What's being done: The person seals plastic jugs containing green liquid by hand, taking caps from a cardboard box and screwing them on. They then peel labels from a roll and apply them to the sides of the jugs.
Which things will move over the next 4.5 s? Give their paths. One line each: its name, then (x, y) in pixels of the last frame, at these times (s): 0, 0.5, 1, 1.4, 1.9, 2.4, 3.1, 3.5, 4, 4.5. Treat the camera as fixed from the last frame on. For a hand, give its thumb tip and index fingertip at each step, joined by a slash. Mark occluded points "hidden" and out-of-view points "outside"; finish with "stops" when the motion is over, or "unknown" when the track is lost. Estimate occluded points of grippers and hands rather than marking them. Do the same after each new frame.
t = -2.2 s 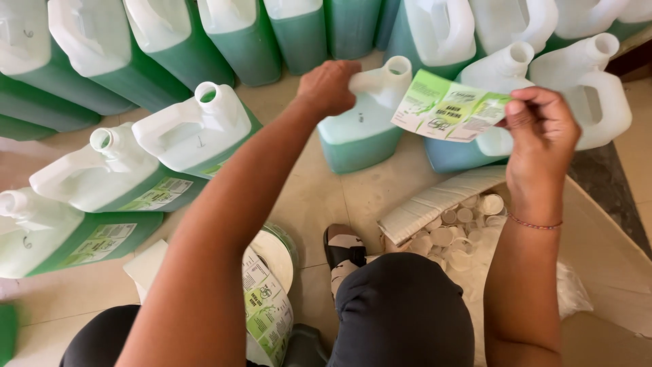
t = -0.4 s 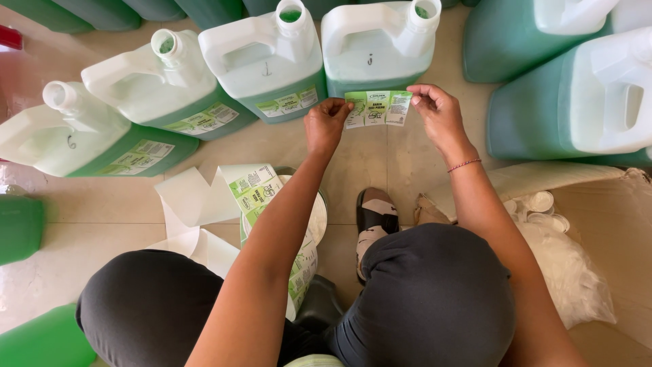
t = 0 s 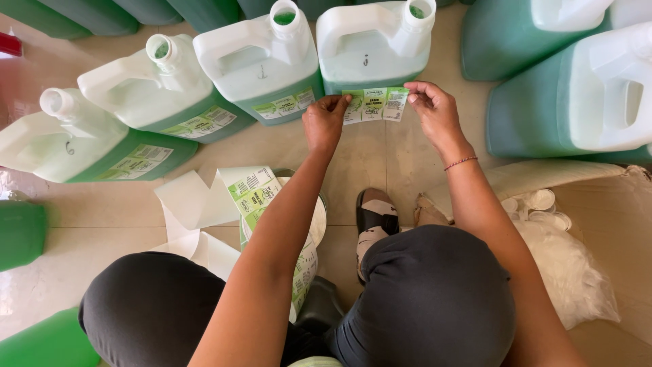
green and white label: (375, 104) (369, 96) (384, 90) (379, 86) (373, 127) stops
roll of labels with loose backing strip: (263, 204) (263, 204) (263, 204) (263, 204) (263, 204) (295, 229) (276, 263) (276, 270) (283, 261) (283, 261)
left hand: (349, 97)/(341, 101) (340, 100)/(327, 103) (370, 108)/(379, 95) (372, 115)/(381, 100) (282, 141)/(284, 128) (265, 206)/(253, 206) (271, 182)/(256, 150) (268, 181)/(256, 153) (225, 166)/(247, 158) (224, 155)/(238, 150)
right hand: (410, 96)/(406, 87) (406, 93)/(403, 83) (414, 92)/(411, 84) (406, 95)/(401, 89) (349, 112)/(341, 110) (276, 133)/(270, 134) (253, 167)/(240, 154) (254, 169)/(247, 158) (246, 164)/(241, 158) (237, 168)/(235, 163)

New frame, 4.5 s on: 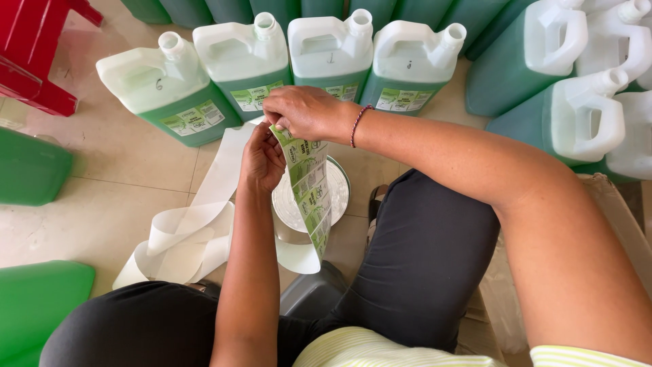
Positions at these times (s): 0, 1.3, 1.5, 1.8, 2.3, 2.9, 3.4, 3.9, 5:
plastic jug of green liquid with orange spot: (525, 59) (525, 59) (525, 59) (525, 59) (525, 59) (525, 59) (525, 59) outside outside
green and white label: (302, 148) (294, 146) (295, 146) (299, 151) (275, 146) (429, 22) (578, 125) (547, 148) (443, 99)
roll of labels with loose backing strip: (311, 194) (295, 204) (297, 204) (302, 201) (311, 192) (295, 200) (330, 134) stops
left hand: (264, 122)/(276, 121) (263, 125)/(272, 124) (260, 122)/(273, 121) (258, 124)/(273, 121) (251, 134)/(266, 129) (229, 171)/(222, 163) (497, 45)/(486, 22) (512, 6)/outside (453, 39)/(461, 17)
right hand: (278, 126)/(279, 121) (277, 126)/(277, 118) (279, 130)/(271, 121) (278, 130)/(276, 125) (265, 115)/(264, 110) outside (651, 122)/outside (603, 159)/(615, 156) (478, 91)/(480, 88)

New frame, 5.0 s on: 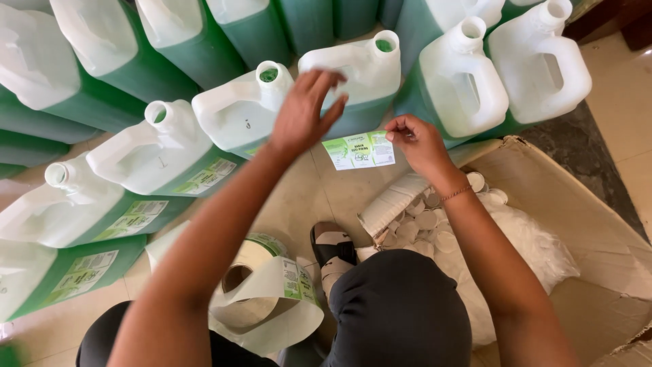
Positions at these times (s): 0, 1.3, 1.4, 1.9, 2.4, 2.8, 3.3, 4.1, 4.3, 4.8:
green and white label: (359, 150) (364, 135) (364, 135) (365, 135) (362, 130) (348, 130) (344, 127) (374, 148) stops
left hand: (340, 103)/(339, 82) (343, 130)/(334, 132) (344, 129)/(335, 132) (344, 129)/(334, 136) (361, 143)/(361, 130) (361, 146)/(364, 132) (353, 150)/(357, 138) (305, 225)/(307, 211) (352, 229)/(358, 214) (436, 256)/(452, 243)
right hand: (389, 135)/(391, 130) (395, 129)/(394, 122) (395, 129)/(394, 122) (395, 129)/(394, 121) (391, 127)/(391, 120) (382, 128)/(382, 121) (373, 136)/(363, 130) (449, 174)/(447, 162) (508, 201)/(509, 194) (445, 225)/(446, 213)

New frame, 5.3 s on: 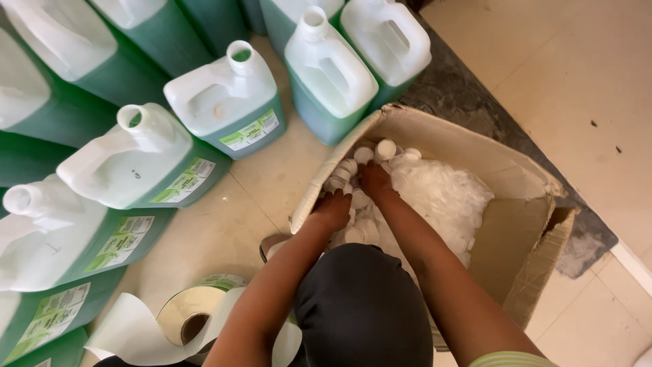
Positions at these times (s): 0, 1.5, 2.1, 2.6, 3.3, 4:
small white plastic cap: hidden hidden hidden hidden (178, 94) (159, 99)
left hand: (345, 214)/(349, 200) (224, 67)/(218, 63) (227, 75)/(221, 73) (117, 38)/(146, 33) (175, 101)/(166, 103) (158, 102)/(148, 100)
right hand: (357, 178)/(360, 165) (231, 61)/(231, 55) (242, 66)/(249, 63) (160, 78)/(157, 61) (183, 92)/(181, 86) (168, 91)/(172, 88)

